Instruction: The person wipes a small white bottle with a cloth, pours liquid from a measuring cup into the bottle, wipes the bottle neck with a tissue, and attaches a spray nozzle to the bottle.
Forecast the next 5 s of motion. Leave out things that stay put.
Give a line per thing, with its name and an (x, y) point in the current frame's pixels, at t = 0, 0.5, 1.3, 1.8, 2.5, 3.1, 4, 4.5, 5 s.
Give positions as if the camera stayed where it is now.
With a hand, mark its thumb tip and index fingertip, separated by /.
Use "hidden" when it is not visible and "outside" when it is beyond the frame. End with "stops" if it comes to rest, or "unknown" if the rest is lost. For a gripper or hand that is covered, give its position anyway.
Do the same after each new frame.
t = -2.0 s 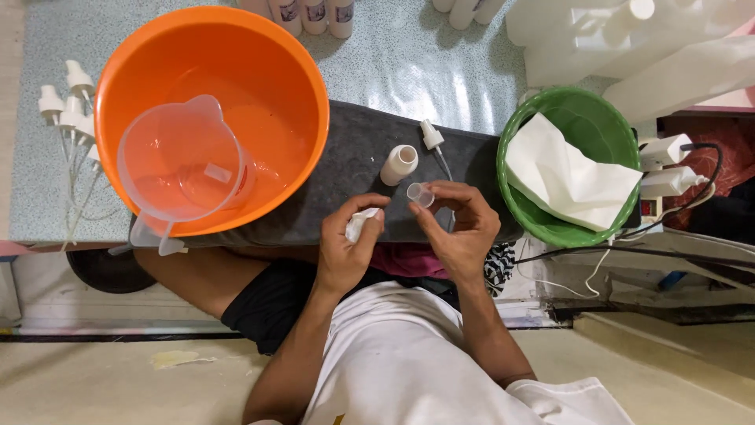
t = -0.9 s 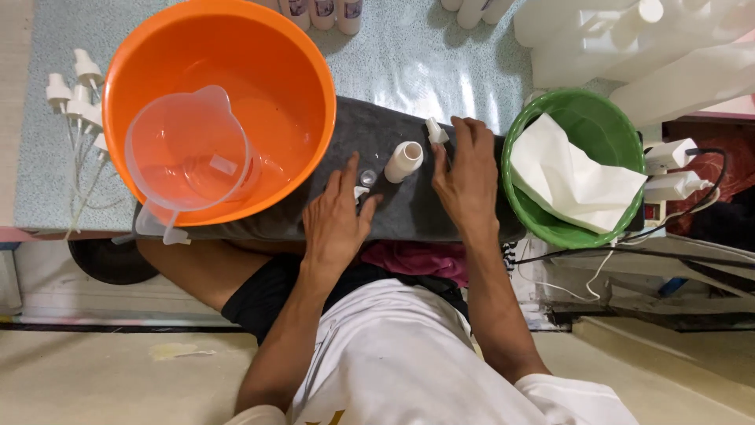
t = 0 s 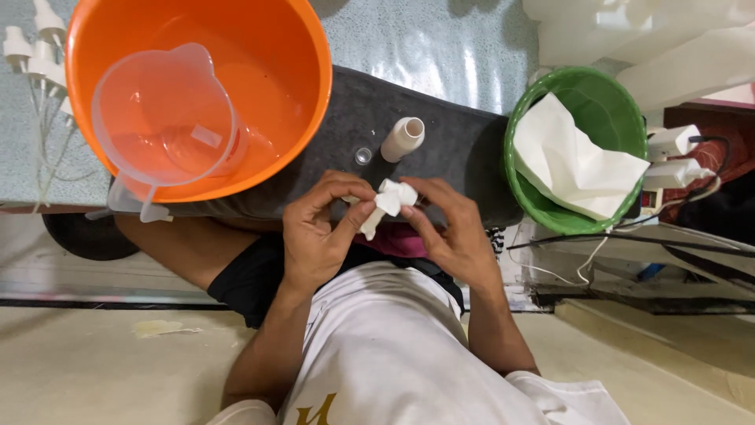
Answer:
white spray nozzle with dip tube: (402, 194) (393, 197) (397, 191) (399, 188) hidden hidden hidden (410, 180) (400, 188)
crumpled white tissue: (376, 213) (377, 207) (375, 208) (346, 180) (369, 193) (360, 187) (368, 179) (349, 175) (381, 189)
left hand: (376, 200)/(373, 195) (388, 219)/(390, 182) (377, 195)/(376, 195) (342, 180)/(348, 168) (369, 194)/(377, 158) (353, 179)/(380, 172) (373, 177)/(390, 179) (347, 178)/(352, 150) (379, 198)/(385, 156)
right hand: (402, 211)/(397, 183) (391, 204)/(378, 198) (393, 213)/(391, 189) (404, 203)/(414, 178) (377, 213)/(384, 192) (369, 217)/(380, 197) (365, 210)/(372, 201) (417, 193)/(411, 168) (391, 211)/(401, 176)

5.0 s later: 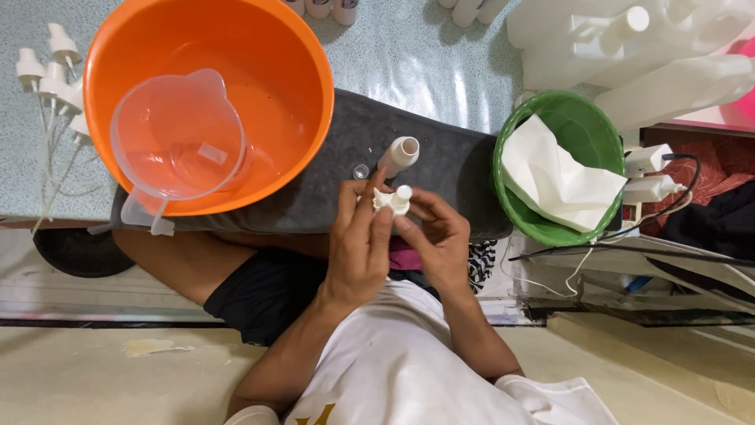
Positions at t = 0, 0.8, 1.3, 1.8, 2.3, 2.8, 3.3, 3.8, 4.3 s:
white spray nozzle with dip tube: (400, 201) (405, 201) (399, 203) (407, 210) (406, 201) (403, 203) (405, 196) (431, 181) (436, 189)
crumpled white tissue: (383, 201) (392, 213) (368, 222) (380, 228) (380, 223) (379, 224) (385, 229) (394, 211) (415, 208)
left hand: (382, 209)/(387, 170) (389, 204)/(391, 196) (388, 208)/(385, 205) (391, 211)/(391, 206) (389, 208)/(390, 203) (384, 209)/(387, 208) (395, 210)/(394, 198) (402, 196)/(402, 192) (419, 212)/(420, 201)
right hand: (392, 222)/(400, 189) (395, 221)/(413, 192) (406, 211)/(391, 191) (406, 224)/(394, 187) (409, 212)/(401, 193) (410, 216)/(404, 195) (410, 208)/(403, 189) (441, 190)/(425, 177) (441, 202)/(426, 180)

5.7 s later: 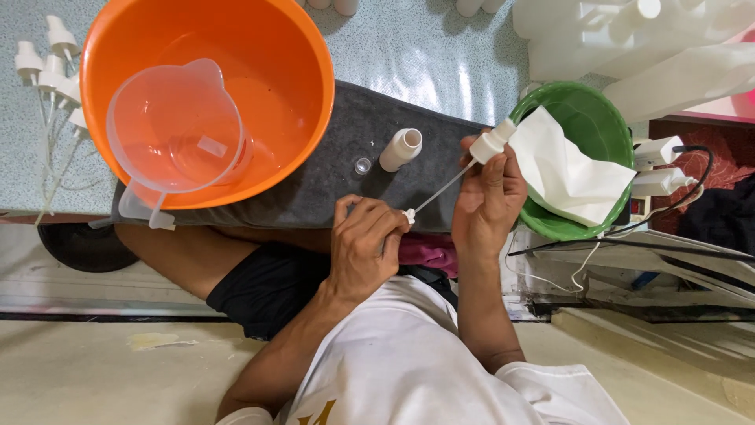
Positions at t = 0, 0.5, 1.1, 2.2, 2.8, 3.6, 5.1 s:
white spray nozzle with dip tube: (491, 143) (487, 131) (447, 151) (414, 203) (418, 209) (405, 209) (414, 229)
small clear plastic cap: (362, 165) (362, 165) (362, 165) (402, 194) (413, 190) (400, 190) (409, 210)
crumpled white tissue: (408, 216) (342, 214) (349, 182) (371, 217) (368, 233) (361, 230) (369, 237)
left hand: (402, 221)/(404, 234) (341, 205)/(351, 186) (376, 175)/(364, 147) (409, 205)/(411, 162) (411, 230)/(409, 175) (404, 229)/(393, 179) (407, 240)/(406, 204)
right hand: (501, 156)/(485, 135) (490, 142)/(494, 120) (446, 160)/(452, 141) (407, 218)/(418, 171) (410, 230)/(415, 172) (418, 225)/(417, 174) (418, 234)/(426, 199)

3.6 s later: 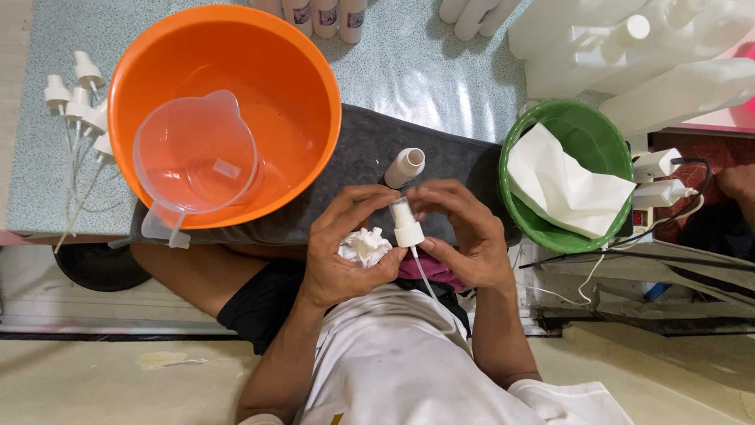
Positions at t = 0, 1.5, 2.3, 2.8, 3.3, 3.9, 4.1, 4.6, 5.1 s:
white spray nozzle with dip tube: (407, 227) (415, 245) (422, 242) (416, 224) (533, 146) (549, 69) (532, 45) (498, 44) (451, 104)
small clear plastic cap: (401, 209) (410, 228) (418, 227) (411, 207) (552, 121) (573, 44) (553, 23) (517, 28) (464, 91)
crumpled white tissue: (365, 247) (372, 254) (389, 263) (381, 246) (372, 217) (367, 213) (369, 217) stops
left hand: (406, 245)/(394, 198) (409, 256)/(407, 222) (419, 252)/(421, 226) (412, 232)/(416, 206) (411, 214)/(385, 176) (367, 201)/(377, 200) (372, 208)/(379, 205) (376, 210)/(381, 209) (381, 210)/(384, 211)
right hand: (420, 241)/(418, 192) (420, 250)/(427, 216) (424, 244)/(441, 210) (430, 249)/(427, 212) (544, 165)/(517, 132) (557, 92)/(532, 71) (536, 58)/(519, 55) (485, 55)/(490, 50) (440, 121)/(453, 91)

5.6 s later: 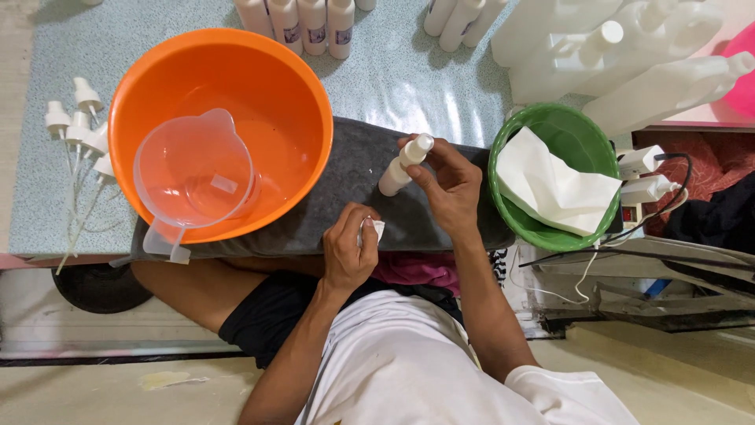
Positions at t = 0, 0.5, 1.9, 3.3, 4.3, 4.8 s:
white spray nozzle with dip tube: (414, 152) (414, 158) (407, 162) (411, 168) (409, 169) (415, 166)
small clear plastic cap: (423, 143) (420, 151) (412, 155) (414, 162) (412, 163) (417, 159)
crumpled white tissue: (373, 229) (359, 195) (374, 195) (377, 205) (375, 201) (376, 208)
left hand: (366, 218)/(379, 221) (388, 192)/(377, 170) (397, 196)/(393, 159) (409, 204)/(403, 164) (406, 205)/(398, 177) (405, 207)/(402, 186)
right hand: (405, 166)/(412, 137) (410, 172)/(408, 145) (395, 175)/(406, 157) (396, 182)/(406, 163) stops

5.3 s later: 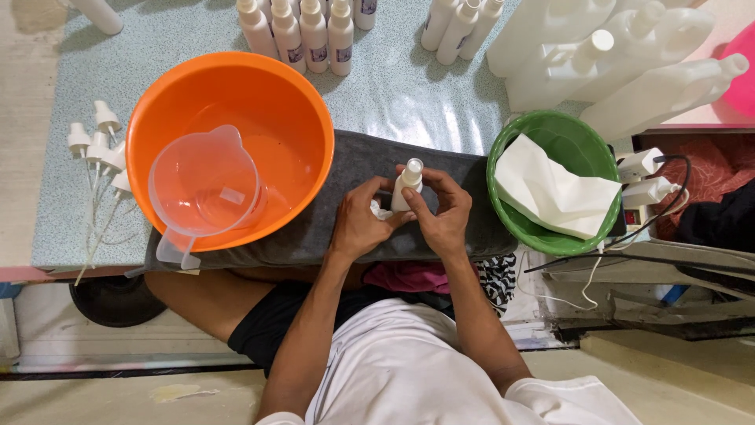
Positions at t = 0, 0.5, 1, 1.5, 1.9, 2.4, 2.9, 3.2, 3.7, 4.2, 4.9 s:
small white bottle: (405, 194) (405, 195) (405, 197) (405, 199) (402, 201) (402, 236) (396, 237) (394, 211) (392, 188) (418, 186) (407, 182)
white spray nozzle with dip tube: (412, 172) (412, 174) (415, 176) (415, 182) (413, 184) (421, 205) (416, 202) (417, 179) (407, 156) (431, 138) (408, 149)
small clear plastic cap: (414, 165) (415, 167) (417, 170) (418, 176) (417, 177) (428, 193) (422, 192) (425, 168) (414, 144) (436, 120) (409, 133)
crumpled white tissue: (379, 210) (382, 216) (382, 218) (383, 217) (380, 217) (377, 235) (379, 278) (376, 266) (371, 245) (366, 224) (388, 196)
left hand: (408, 216)/(401, 188) (414, 219)/(407, 186) (407, 220)/(403, 200) (410, 220)/(405, 200) (413, 219)/(402, 205) (415, 250)/(411, 227) (421, 272)/(409, 268) (409, 230)/(397, 235) (408, 204)/(393, 206) (389, 218)/(375, 191) (406, 181)/(410, 182)
right hand: (398, 188)/(408, 172) (399, 190)/(407, 172) (399, 192)/(406, 175) (403, 197)/(408, 178) (403, 200)/(404, 179) (413, 206)/(389, 199) (416, 219)/(383, 221) (409, 192)/(391, 193) (412, 183)/(390, 141) (423, 174)/(408, 154) (421, 189)/(408, 167)

